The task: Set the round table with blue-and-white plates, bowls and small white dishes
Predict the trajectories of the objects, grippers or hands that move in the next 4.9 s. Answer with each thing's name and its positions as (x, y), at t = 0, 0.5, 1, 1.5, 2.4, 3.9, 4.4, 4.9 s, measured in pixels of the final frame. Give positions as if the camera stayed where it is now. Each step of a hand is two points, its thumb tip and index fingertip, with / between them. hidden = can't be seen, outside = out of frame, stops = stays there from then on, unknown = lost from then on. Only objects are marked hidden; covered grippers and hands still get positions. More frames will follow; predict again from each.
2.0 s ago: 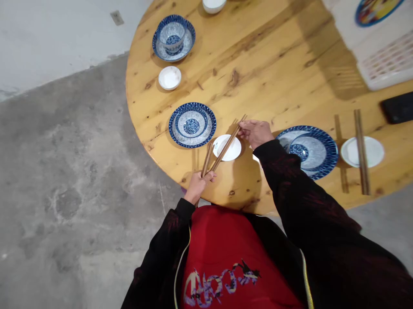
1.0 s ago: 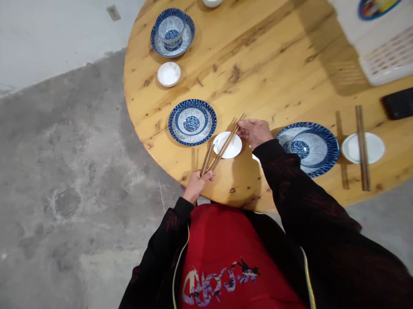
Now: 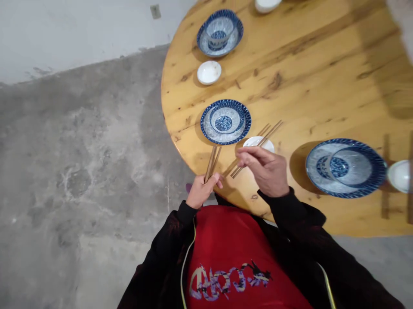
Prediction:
wooden chopsticks: (210, 167) (180, 172) (151, 169) (134, 124) (164, 81) (161, 13) (166, 35) (165, 46)
left hand: (219, 173)/(224, 183) (187, 184)/(199, 191) (153, 172)/(166, 178) (138, 123)/(150, 141) (165, 85)/(159, 108) (164, 2)/(169, 35) (172, 25)/(175, 49) (170, 37)/(173, 58)
right hand: (242, 155)/(239, 153) (180, 172)/(179, 169) (159, 175)/(159, 170) (135, 117)/(133, 117) (156, 56)/(156, 63) unknown

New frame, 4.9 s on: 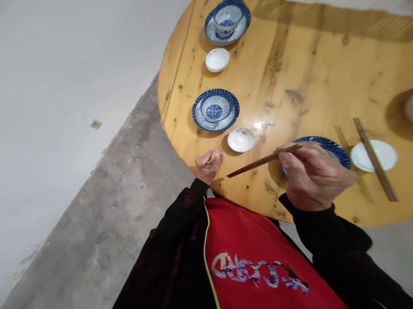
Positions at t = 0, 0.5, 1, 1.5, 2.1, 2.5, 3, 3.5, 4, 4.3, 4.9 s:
pair of wooden chopsticks: (263, 160) (250, 143) (244, 135) (241, 137) (243, 134) (243, 133) (242, 132) (239, 134) stops
wooden chopsticks: (209, 160) (221, 161) (220, 152) (219, 152) (219, 150) (219, 150) (218, 149) (208, 146) (219, 158) (225, 168) (304, 165)
left hand: (218, 152)/(222, 159) (228, 164)/(227, 179) (227, 157)/(227, 168) (226, 157)/(226, 166) (227, 155)/(226, 164) (226, 154)/(225, 163) (225, 153)/(224, 163) (210, 152)/(211, 160) (227, 164)/(232, 178) (234, 180)/(238, 197) (207, 159)/(235, 167)
right hand: (277, 151)/(274, 152) (270, 119)/(271, 123) (254, 115)/(260, 117) (254, 118)/(258, 117) (255, 118)/(258, 117) (256, 118)/(258, 116) (254, 116)/(258, 117) (269, 116)/(269, 120) (237, 155)/(234, 153) (226, 165)/(224, 164) (316, 154)/(311, 155)

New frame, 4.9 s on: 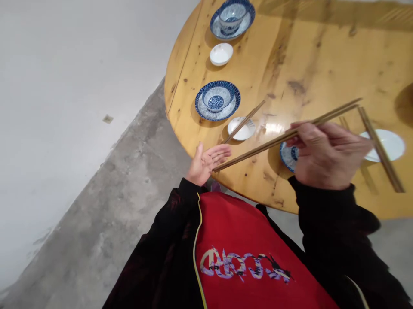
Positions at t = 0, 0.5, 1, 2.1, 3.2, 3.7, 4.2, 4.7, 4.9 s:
wooden chopsticks: (287, 136) (309, 143) (227, 141) (162, 114) (185, 61) (211, 43) (217, 48) stops
left hand: (203, 139)/(230, 149) (199, 148)/(227, 144) (180, 148)/(201, 147) (150, 130)/(156, 140) (165, 70)/(164, 86) (188, 47)/(184, 57) (194, 51)/(191, 57) stops
right hand: (298, 124)/(294, 125) (312, 135)/(308, 134) (234, 131)/(228, 135) (160, 99)/(167, 105) (193, 39)/(196, 56) (229, 38)/(229, 41) (236, 46)/(237, 44) (236, 43)/(235, 43) (235, 41)/(235, 42)

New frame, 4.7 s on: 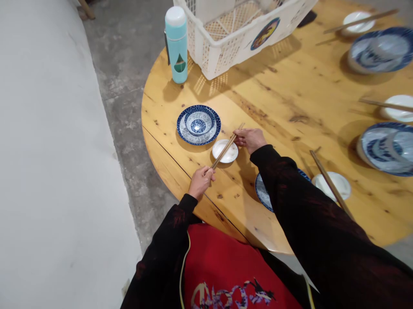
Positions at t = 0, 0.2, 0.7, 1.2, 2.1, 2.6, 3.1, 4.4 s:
wooden chopsticks: (226, 149) (226, 149) (225, 149) (227, 146) (229, 139) (229, 138) (229, 138) (220, 150)
left hand: (212, 170)/(214, 177) (212, 170)/(215, 177) (211, 166)/(211, 177) (211, 160)/(209, 157) (225, 150)/(221, 147) (223, 150)/(220, 149) (224, 151)/(219, 149) (190, 199)/(192, 201)
right hand: (232, 132)/(237, 133) (230, 131)/(236, 133) (232, 129)/(235, 134) (261, 135)/(261, 136) (303, 206)/(295, 201) (299, 204)/(293, 201) (294, 202)/(287, 199) (267, 230)/(258, 228)

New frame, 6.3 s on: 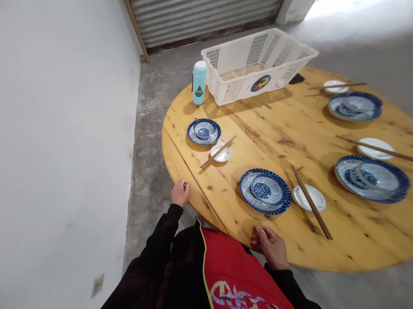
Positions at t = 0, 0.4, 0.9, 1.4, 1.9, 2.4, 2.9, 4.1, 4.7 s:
pair of wooden chopsticks: (311, 202) (311, 202) (311, 202) (307, 189) (310, 192) hidden hidden hidden hidden
wooden chopsticks: (218, 152) (218, 152) (220, 145) (230, 152) (295, 181) (307, 185) (319, 203) outside outside
left hand: (186, 185)/(188, 186) (203, 170)/(201, 165) (209, 161)/(209, 155) (225, 168)/(225, 172) (300, 200)/(294, 209) (314, 201)/(315, 211) (330, 227)/(320, 239) outside outside
right hand: (254, 225)/(254, 230) (265, 233)/(260, 235) (275, 233)/(267, 236) (326, 218)/(331, 216) (302, 211)/(294, 218) (296, 217)/(283, 223) (307, 237)/(288, 228) outside unknown

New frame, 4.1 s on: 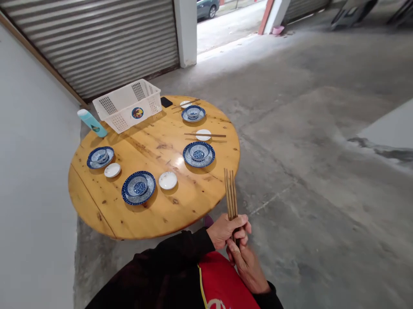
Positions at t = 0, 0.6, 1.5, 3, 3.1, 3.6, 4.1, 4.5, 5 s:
wooden chopsticks: (231, 202) (214, 154) (212, 144) (259, 104) (258, 103) (243, 92) (228, 93) (213, 94) (205, 76)
left hand: (248, 215)/(247, 231) (231, 157)/(234, 170) (221, 139)/(227, 150) (273, 98)/(275, 112) (272, 97)/(274, 112) (254, 83)/(258, 96) (241, 78)/(243, 91) (221, 83)/(223, 90) (207, 78)/(211, 86)

